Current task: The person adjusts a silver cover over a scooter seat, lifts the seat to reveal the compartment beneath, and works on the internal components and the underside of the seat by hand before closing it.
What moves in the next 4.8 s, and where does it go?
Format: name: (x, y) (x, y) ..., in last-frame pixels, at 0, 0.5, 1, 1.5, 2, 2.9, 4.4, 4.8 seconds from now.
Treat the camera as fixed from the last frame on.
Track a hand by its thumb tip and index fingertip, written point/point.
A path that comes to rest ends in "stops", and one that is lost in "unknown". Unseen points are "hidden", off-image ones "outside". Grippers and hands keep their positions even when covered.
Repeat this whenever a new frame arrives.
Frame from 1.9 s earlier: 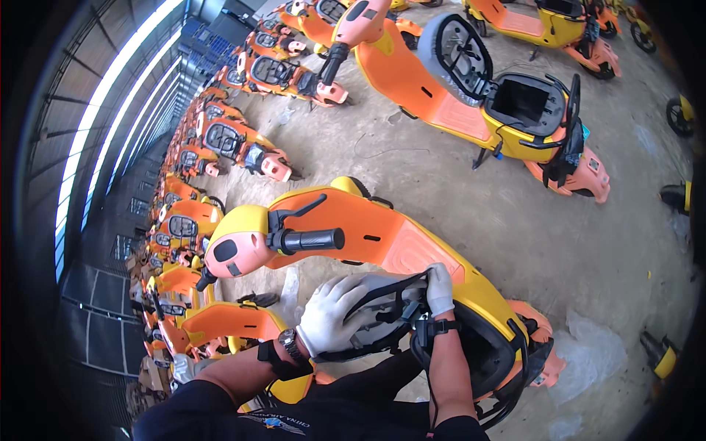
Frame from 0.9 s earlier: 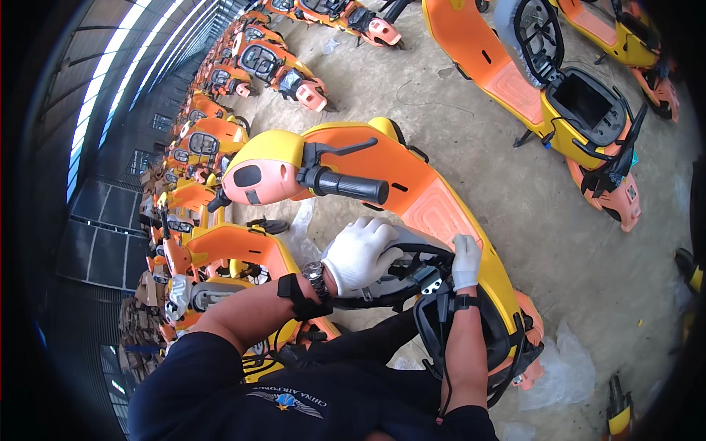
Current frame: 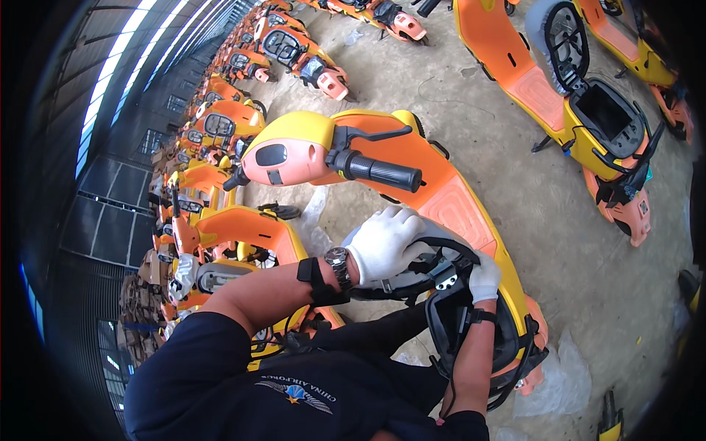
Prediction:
scooter seat with silver-grey cover: (414, 257) (421, 259) (423, 257) (405, 254) (406, 247) (414, 258) (394, 243) (401, 251)
left hand: (422, 246)/(421, 230) (423, 247)/(422, 227) (422, 256)/(423, 233) (411, 241)/(417, 220) (393, 223)/(400, 205) (402, 223)/(414, 203) (401, 223)/(411, 201) (402, 237)/(418, 215)
right hand: (479, 264)/(478, 252) (476, 260)/(483, 245) (485, 258)/(486, 253) (474, 253)/(478, 245) (472, 219)/(468, 217) (420, 306)/(428, 292) (378, 293)/(377, 291) (385, 296)/(387, 297)

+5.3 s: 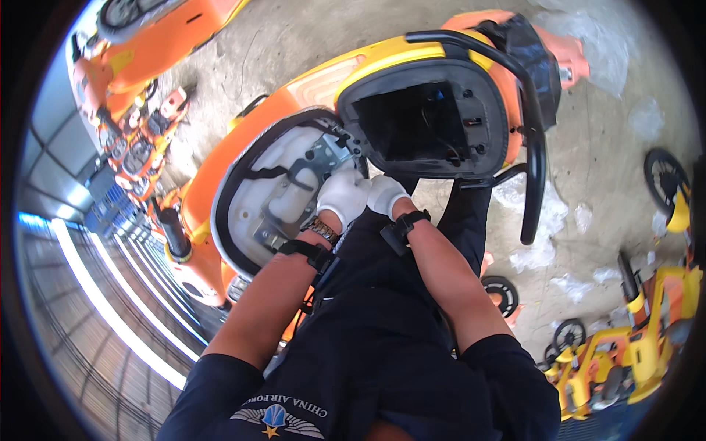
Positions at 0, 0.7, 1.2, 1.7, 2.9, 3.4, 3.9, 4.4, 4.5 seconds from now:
scooter seat with silver-grey cover: (285, 193) (266, 182) (263, 171) (263, 170) (266, 183) (276, 186) (290, 217) stops
left hand: (369, 182)/(361, 182) (372, 179)/(355, 177) (361, 185)/(353, 196) (368, 194)/(353, 198) (358, 200)/(358, 200) (406, 179)/(395, 176) (258, 192)/(241, 164) (249, 178)/(242, 168) (247, 178)/(242, 172)
right hand: (361, 188)/(372, 193) (350, 195)/(352, 203) (350, 207)/(342, 216) (343, 208)/(348, 213) (349, 220)/(346, 225) (386, 192)/(389, 186) (268, 152)/(250, 138) (271, 145)/(271, 143) (269, 146)/(267, 145)

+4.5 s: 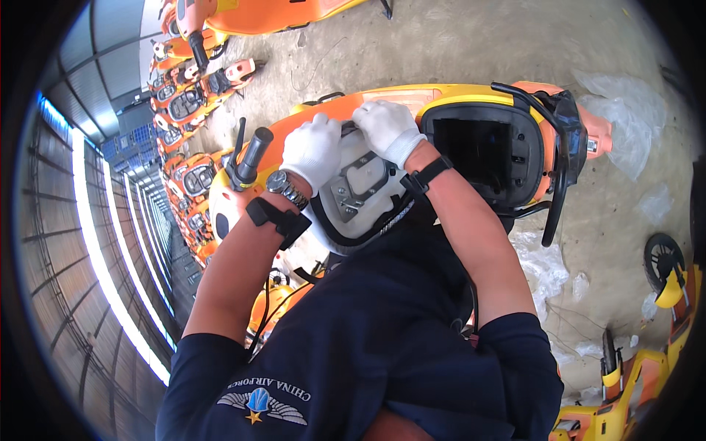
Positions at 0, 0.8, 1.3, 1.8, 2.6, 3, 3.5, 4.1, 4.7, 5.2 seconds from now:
scooter seat with silver-grey cover: (356, 185) (355, 179) (349, 175) (345, 184) (365, 182) (372, 168) (364, 166) (395, 170) (384, 162) (369, 169)
left hand: (337, 141)/(333, 135) (341, 133)/(333, 119) (340, 140)/(325, 116) (340, 144)/(335, 142) (356, 144)/(355, 132) (366, 224)/(325, 207) (372, 218)/(337, 194) (387, 227)/(370, 200) (367, 221)/(331, 183) (390, 238)/(392, 238)
right hand: (366, 124)/(364, 123) (341, 119)/(338, 118) (324, 119)/(333, 126) (327, 115)/(343, 123) (394, 217)/(401, 212) (414, 208)/(410, 196) (426, 233)/(434, 229) (443, 211)/(435, 194) (447, 223)/(446, 208) (428, 145)/(439, 145)

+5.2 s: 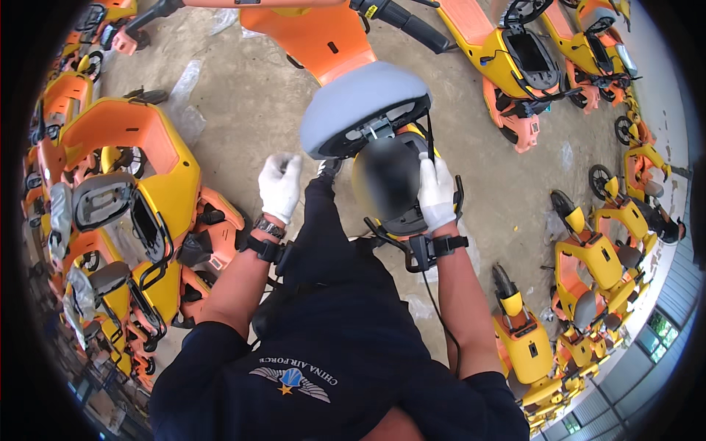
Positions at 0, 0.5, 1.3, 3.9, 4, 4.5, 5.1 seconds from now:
scooter seat with silver-grey cover: (364, 108) (361, 108) (370, 107) (350, 112) (344, 112) (350, 111) (358, 111)
left hand: (300, 160)/(295, 160) (340, 136)/(353, 143) (363, 162)/(369, 165) (360, 144)/(358, 154) (356, 142)/(356, 152) (364, 148)/(363, 160) (360, 148)/(366, 151)
right hand: (428, 160)/(422, 163) (423, 164)/(415, 171) (459, 148)/(448, 153) (365, 138)/(364, 140) (356, 138)/(355, 142) (414, 116)/(405, 118) (402, 140)/(401, 138)

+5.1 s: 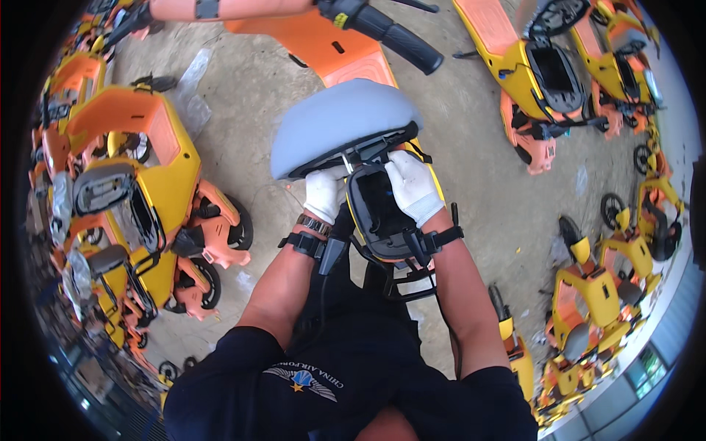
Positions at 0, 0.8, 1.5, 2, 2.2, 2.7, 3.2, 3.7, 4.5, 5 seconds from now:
left hand: (347, 167)/(352, 171) (376, 168)/(380, 173) (349, 159)/(354, 164) (371, 158)/(379, 164) (372, 162)/(373, 163) (349, 176)/(348, 185) (344, 168)/(340, 182) (352, 175)/(352, 189) (360, 155)/(371, 165) (348, 176)/(351, 171)
right hand: (388, 165)/(389, 161) (370, 149)/(378, 152) (371, 150)/(373, 156) (379, 150)/(383, 157) (380, 151)/(392, 162) (391, 150)/(409, 147) (390, 168)/(386, 158) (368, 157)/(369, 163) (369, 151)/(373, 155) (371, 161)/(376, 162)

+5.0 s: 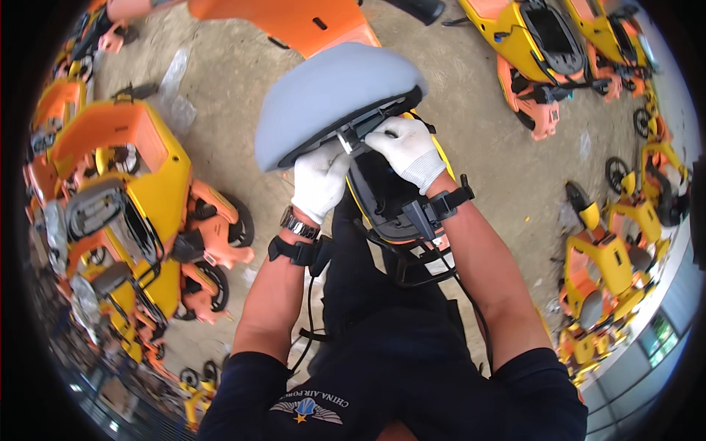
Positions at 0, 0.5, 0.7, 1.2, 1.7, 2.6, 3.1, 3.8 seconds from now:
scooter seat with silver-grey cover: (336, 105) (330, 103) (324, 101) stops
left hand: (350, 155)/(352, 149) (332, 164)/(338, 157) (326, 163)/(335, 157) (328, 165)/(334, 155) (322, 165)/(326, 162) (328, 146)/(326, 142) (337, 152)/(339, 137) (340, 153)/(343, 132)
right hand: (375, 136)/(379, 138) (370, 139)/(362, 139) (352, 152)/(343, 142) (351, 172)/(339, 148) (335, 181)/(334, 145) (341, 153)/(337, 150) (350, 145)/(343, 143) (353, 144)/(352, 143)

